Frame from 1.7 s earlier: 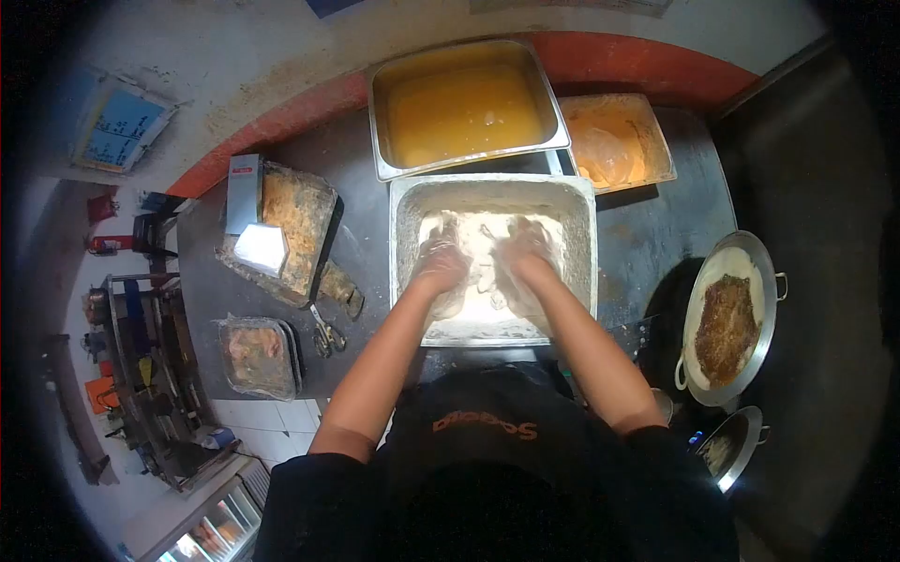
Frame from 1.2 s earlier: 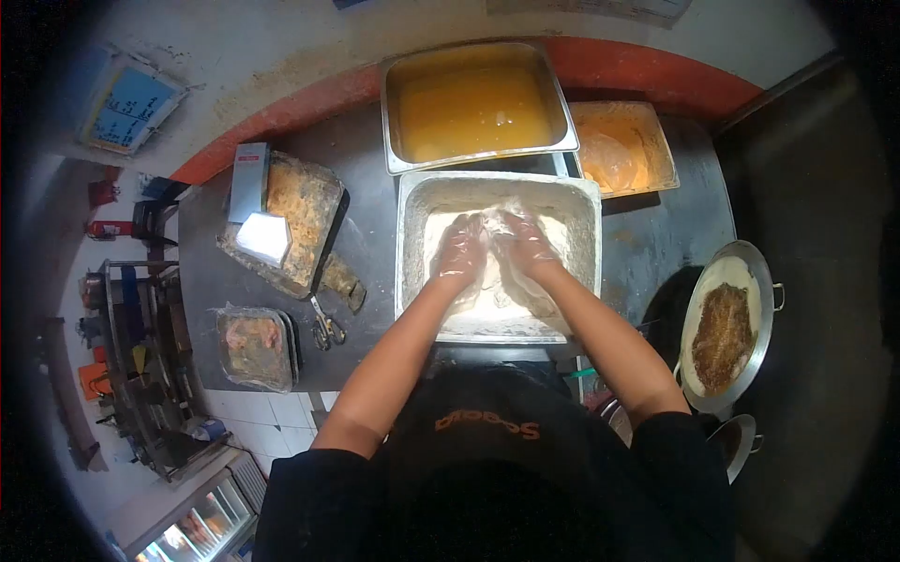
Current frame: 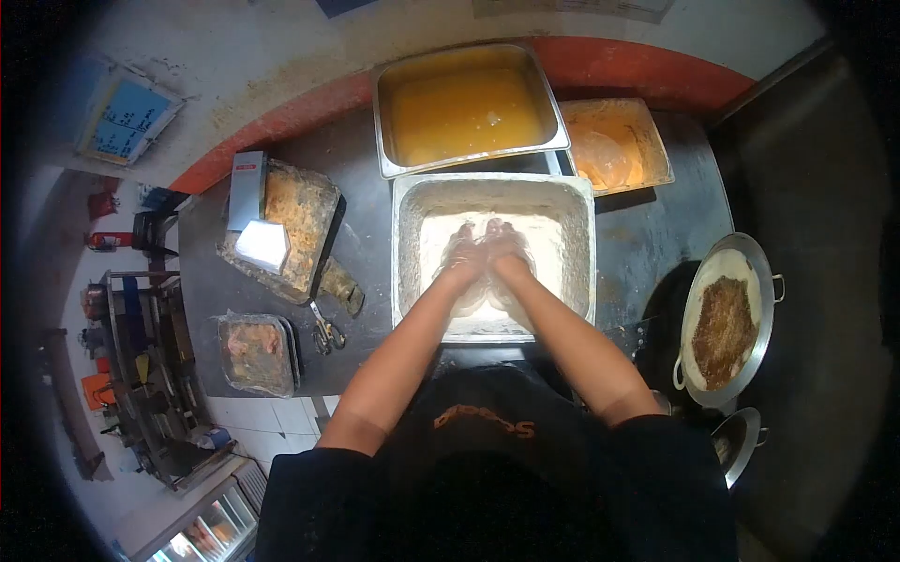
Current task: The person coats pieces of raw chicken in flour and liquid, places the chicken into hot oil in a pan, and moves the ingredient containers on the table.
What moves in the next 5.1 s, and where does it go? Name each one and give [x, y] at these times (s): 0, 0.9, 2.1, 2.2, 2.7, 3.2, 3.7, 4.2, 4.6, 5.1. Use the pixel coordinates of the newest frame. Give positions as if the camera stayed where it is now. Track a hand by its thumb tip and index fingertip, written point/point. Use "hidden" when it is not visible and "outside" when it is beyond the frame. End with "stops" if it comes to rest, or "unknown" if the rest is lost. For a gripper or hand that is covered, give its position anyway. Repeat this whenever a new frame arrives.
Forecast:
left hand: [490, 241]/[467, 224] [482, 250]/[478, 244] [473, 256]/[459, 232] [467, 252]/[453, 225] [467, 241]/[458, 242] [475, 236]/[468, 223] [477, 240]/[471, 228] [469, 294]/[468, 261] [488, 256]/[480, 226] [477, 223]/[466, 214]
right hand: [477, 243]/[489, 226] [517, 264]/[516, 253] [509, 240]/[518, 221] [509, 240]/[519, 214] [508, 246]/[512, 227] [518, 239]/[520, 231] [486, 244]/[493, 232] [508, 265]/[526, 241] [516, 249]/[521, 223] [495, 229]/[502, 214]

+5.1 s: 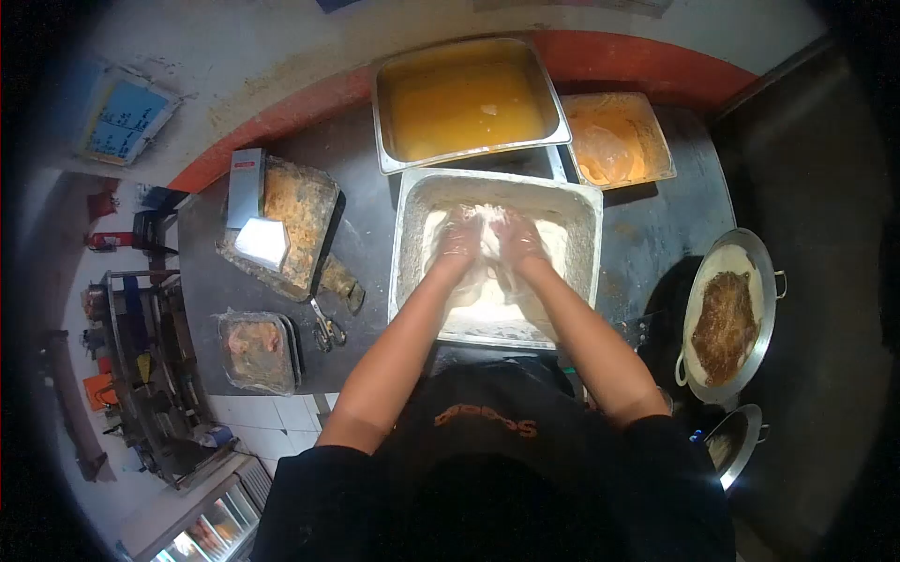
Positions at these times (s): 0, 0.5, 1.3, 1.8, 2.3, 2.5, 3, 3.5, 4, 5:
left hand: [478, 218]/[467, 209] [503, 255]/[493, 244] [491, 221]/[482, 200] [493, 238]/[476, 227] [478, 226]/[470, 210] [509, 233]/[497, 211] [490, 240]/[474, 215] [490, 258]/[487, 244] [485, 229]/[462, 215] [462, 242]/[445, 231]
right hand: [496, 225]/[503, 210] [494, 257]/[519, 252] [492, 222]/[507, 204] [491, 228]/[505, 227] [514, 236]/[532, 221] [473, 231]/[482, 214] [514, 246]/[534, 231] [499, 250]/[513, 235] [494, 233]/[516, 218] [518, 248]/[528, 240]

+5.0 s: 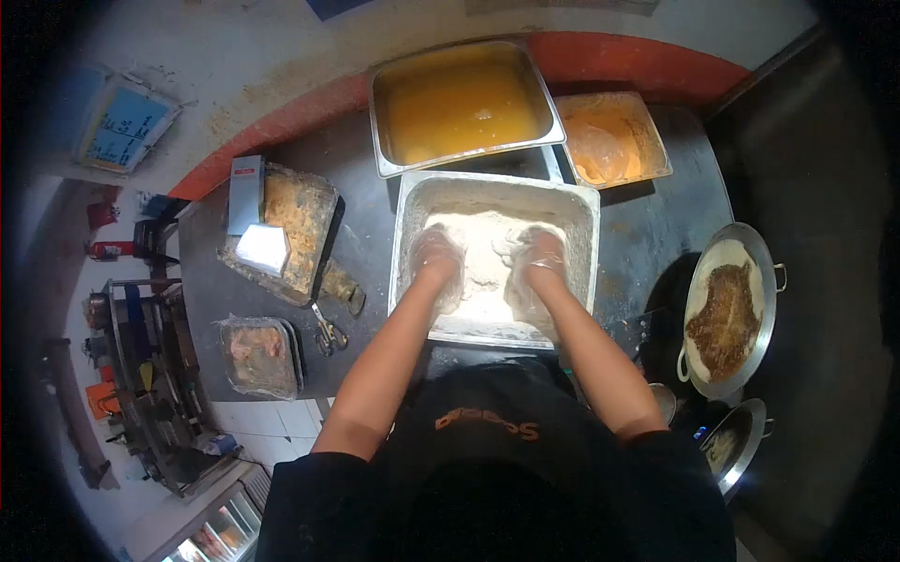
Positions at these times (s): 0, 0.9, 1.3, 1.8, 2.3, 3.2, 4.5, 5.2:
flour-coated chicken piece: hidden [494, 243] [524, 251] [528, 247] [530, 245] [530, 246] [777, 366] [768, 317]
flour-coated chicken piece: hidden hidden [448, 267] [457, 262] [467, 261] [471, 244] [461, 275] [394, 254]
left hand: [460, 243]/[444, 233] [475, 259]/[477, 231] [458, 282]/[451, 272] [466, 277]/[464, 276] [474, 277]/[470, 275] [491, 244]/[492, 253] [469, 280]/[468, 261] [383, 248]/[381, 215]
right hand: [516, 249]/[526, 240] [504, 245]/[511, 228] [528, 246]/[532, 243] [533, 239]/[535, 244] [532, 243]/[536, 237] [518, 243]/[523, 246] [782, 363]/[782, 358] [772, 319]/[773, 316]

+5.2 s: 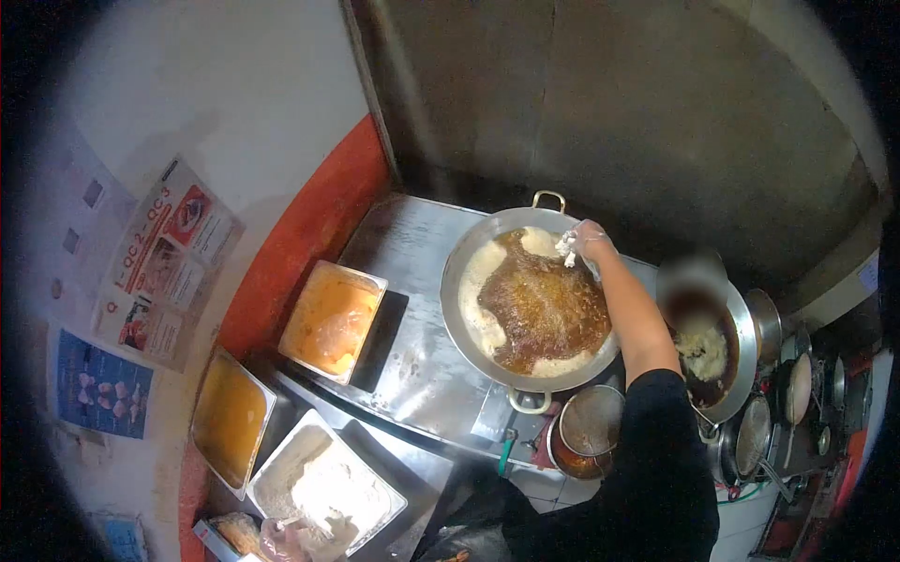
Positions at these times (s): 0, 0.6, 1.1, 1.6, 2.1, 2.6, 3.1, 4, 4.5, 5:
flour-coated chicken piece: [288, 531] [274, 497] [573, 335] [610, 316] hidden hidden hidden hidden hidden hidden
flour-coated chicken piece: hidden hidden hidden hidden hidden hidden hidden [324, 493] [355, 489] [353, 486]
left hand: [279, 533]/[262, 517] [277, 494]/[263, 479] [573, 340]/[571, 324] [609, 316]/[610, 310] [440, 421]/[459, 376] [332, 511]/[328, 505] [336, 509]/[332, 501] [319, 518]/[296, 503] [297, 523]/[284, 510] [307, 522]/[298, 508]
right hand: [572, 244]/[571, 239] [632, 233]/[634, 221] [700, 442]/[702, 423] [673, 522]/[674, 510] [602, 509]/[602, 489] [360, 483]/[357, 476] [353, 483]/[348, 470] [323, 511]/[319, 496] [351, 483]/[356, 472] [348, 486]/[348, 476]

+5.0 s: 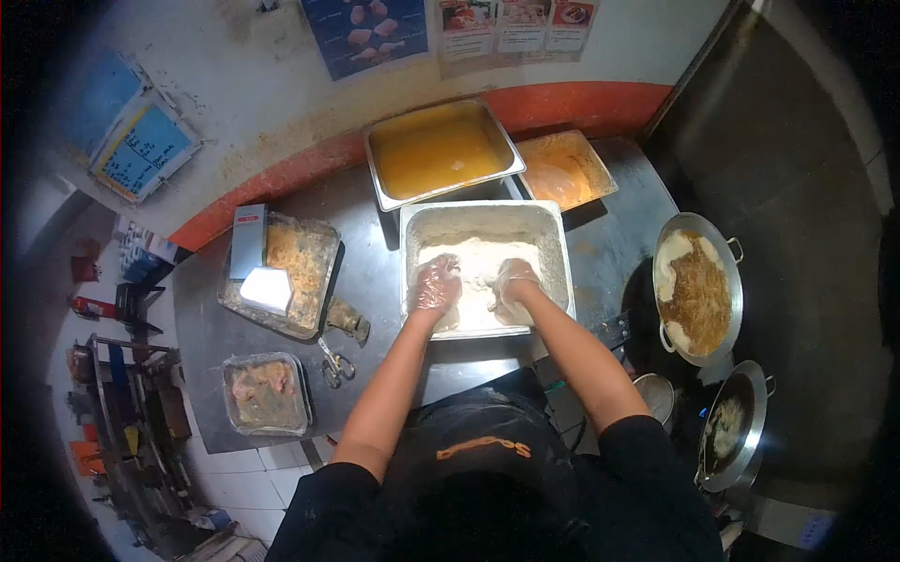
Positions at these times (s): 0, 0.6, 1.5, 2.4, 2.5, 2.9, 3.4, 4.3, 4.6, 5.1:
flour-coated chicken piece: [501, 287] [517, 278] [710, 313] hidden hidden hidden hidden hidden hidden hidden
flour-coated chicken piece: [450, 268] [448, 271] [452, 274] [455, 273] [458, 275] [497, 259] [496, 271] [478, 273] [478, 270] [505, 280]
left hand: [453, 277]/[451, 261] [454, 276]/[454, 260] [453, 279]/[455, 261] [458, 281]/[457, 266] [467, 279]/[464, 267] [508, 267]/[501, 265] [493, 278]/[489, 259] [464, 261]/[465, 264] [469, 265]/[468, 263] [443, 302]/[443, 278]
right hand: [498, 284]/[503, 277] [515, 268]/[524, 265] [715, 305]/[717, 308] [652, 264]/[647, 253] [584, 272]/[579, 262] [494, 294]/[498, 287] [508, 281]/[508, 276] [485, 277]/[488, 260] [481, 274]/[488, 263] [495, 283]/[502, 274]

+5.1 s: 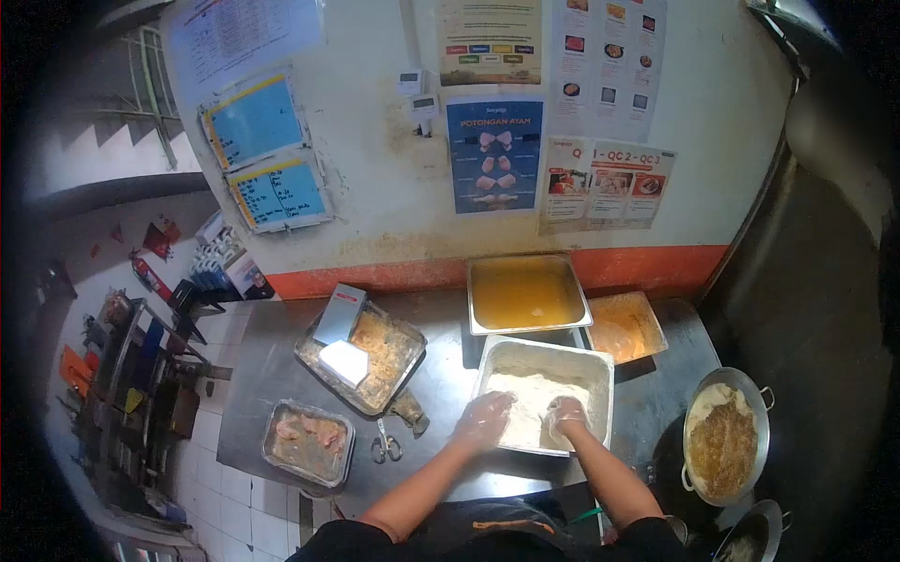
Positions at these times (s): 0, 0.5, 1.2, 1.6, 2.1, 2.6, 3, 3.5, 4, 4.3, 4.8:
flour-coated chicken piece: [555, 413] [547, 416] [486, 418] [525, 399] [725, 417] [717, 408] hidden hidden hidden hidden hidden
left hand: [506, 414]/[510, 396] [499, 410]/[504, 395] [475, 392]/[470, 375] [478, 393]/[474, 379] [489, 399]/[490, 381] [505, 397]/[500, 378] [533, 398]/[535, 374] [555, 396]/[554, 383] [549, 406]/[559, 387] [591, 496]/[602, 489] [607, 505]/[601, 508]
right hand: [546, 414]/[554, 409] [541, 417]/[543, 414] [484, 414]/[485, 409] [525, 409]/[524, 402] [726, 417]/[725, 414] [720, 402]/[721, 404] [756, 378]/[758, 369] [610, 377]/[581, 377] [636, 438]/[618, 423] [659, 548]/[658, 532] outside

